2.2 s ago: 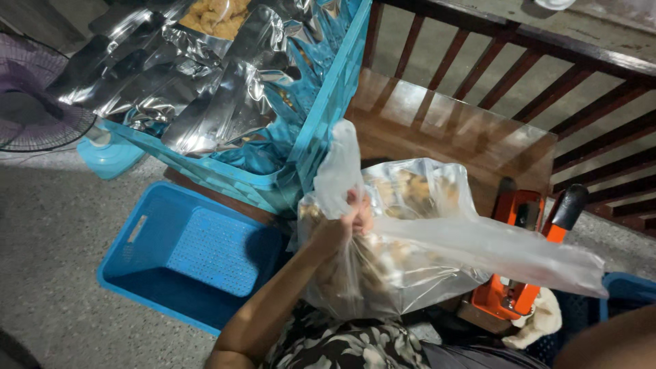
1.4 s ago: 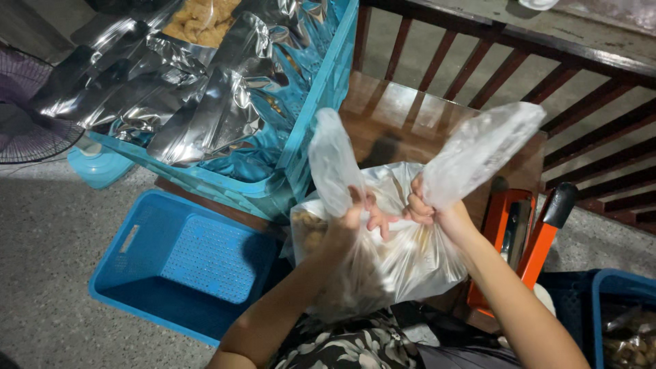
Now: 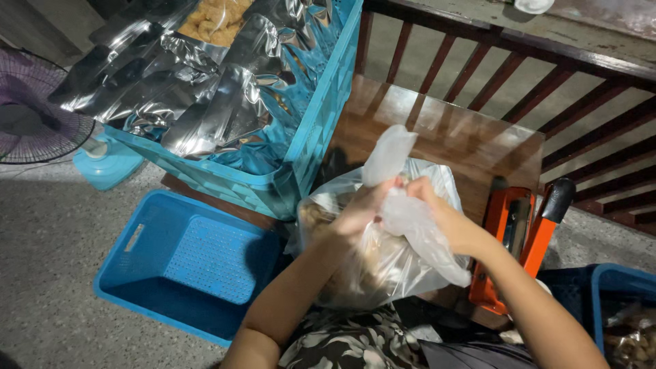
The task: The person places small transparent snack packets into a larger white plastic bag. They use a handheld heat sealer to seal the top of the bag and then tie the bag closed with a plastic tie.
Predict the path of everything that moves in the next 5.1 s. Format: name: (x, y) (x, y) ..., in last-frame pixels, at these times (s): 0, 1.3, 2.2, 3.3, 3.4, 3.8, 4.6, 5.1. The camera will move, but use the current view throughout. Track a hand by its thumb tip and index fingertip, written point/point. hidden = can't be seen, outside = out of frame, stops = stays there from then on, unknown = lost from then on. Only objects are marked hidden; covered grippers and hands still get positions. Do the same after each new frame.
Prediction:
white plastic bag of snack packets: (377, 234) (383, 234) (377, 230) (375, 229) (374, 231) (379, 228) (429, 228) (440, 221)
left hand: (395, 188)/(403, 188) (390, 223)/(390, 221) (388, 209)/(388, 188) (381, 199)/(387, 195) (380, 200)/(385, 194) (359, 208)/(356, 187) (398, 197)/(405, 177) (429, 176)/(437, 175)
right hand: (400, 224)/(406, 195) (419, 224)/(410, 210) (409, 211)/(416, 195) (411, 240)/(388, 221) (405, 236)/(386, 220) (434, 265)/(430, 249) (478, 272)/(477, 264) (516, 231)/(508, 236)

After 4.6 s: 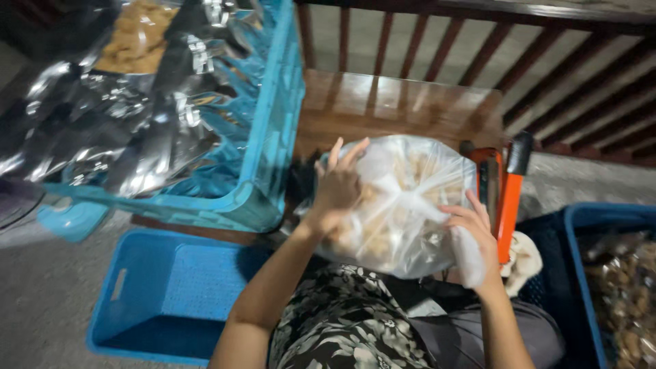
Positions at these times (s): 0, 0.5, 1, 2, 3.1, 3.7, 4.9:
white plastic bag of snack packets: (395, 205) (404, 195) (409, 198) (411, 207) (414, 207) stops
left hand: (361, 181)/(363, 160) (384, 155)/(391, 152) (446, 177)/(451, 162) (483, 160)/(451, 160) (419, 190)/(419, 175) (429, 191)/(432, 179) (434, 194)/(439, 197)
right hand: (446, 236)/(445, 229) (475, 189)/(469, 195) (452, 180)/(469, 157) (432, 183)/(430, 179) (420, 198)/(423, 176) (438, 194)/(442, 178) (450, 207)/(464, 199)

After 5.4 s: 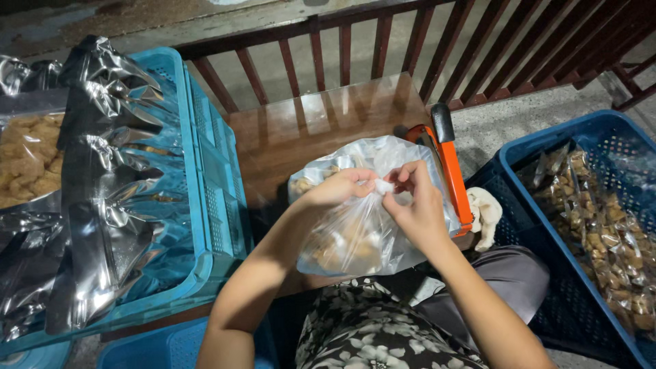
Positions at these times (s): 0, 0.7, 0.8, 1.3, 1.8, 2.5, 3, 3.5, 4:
left hand: (375, 186)/(380, 190) (387, 190)/(381, 186) (388, 186)/(386, 188) (383, 174)/(382, 188) (383, 158)/(359, 157) (378, 164)/(361, 165) (384, 151)/(362, 162) (373, 179)/(363, 166) (376, 219)/(375, 187)
right hand: (385, 193)/(402, 180) (396, 191)/(406, 178) (397, 192)/(402, 185) (381, 193)/(397, 187) (378, 202)/(388, 204) (368, 206)/(388, 201) (371, 206)/(381, 214) (426, 220)/(431, 226) (456, 287)/(452, 297)

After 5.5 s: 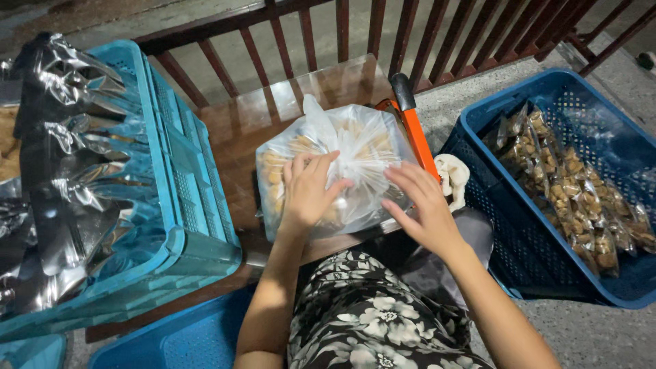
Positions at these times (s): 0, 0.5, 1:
left hand: (351, 184)/(336, 152) (351, 199)/(343, 167) (337, 183)/(332, 158)
right hand: (381, 207)/(386, 175) (377, 203)/(384, 202) (404, 161)/(398, 156)

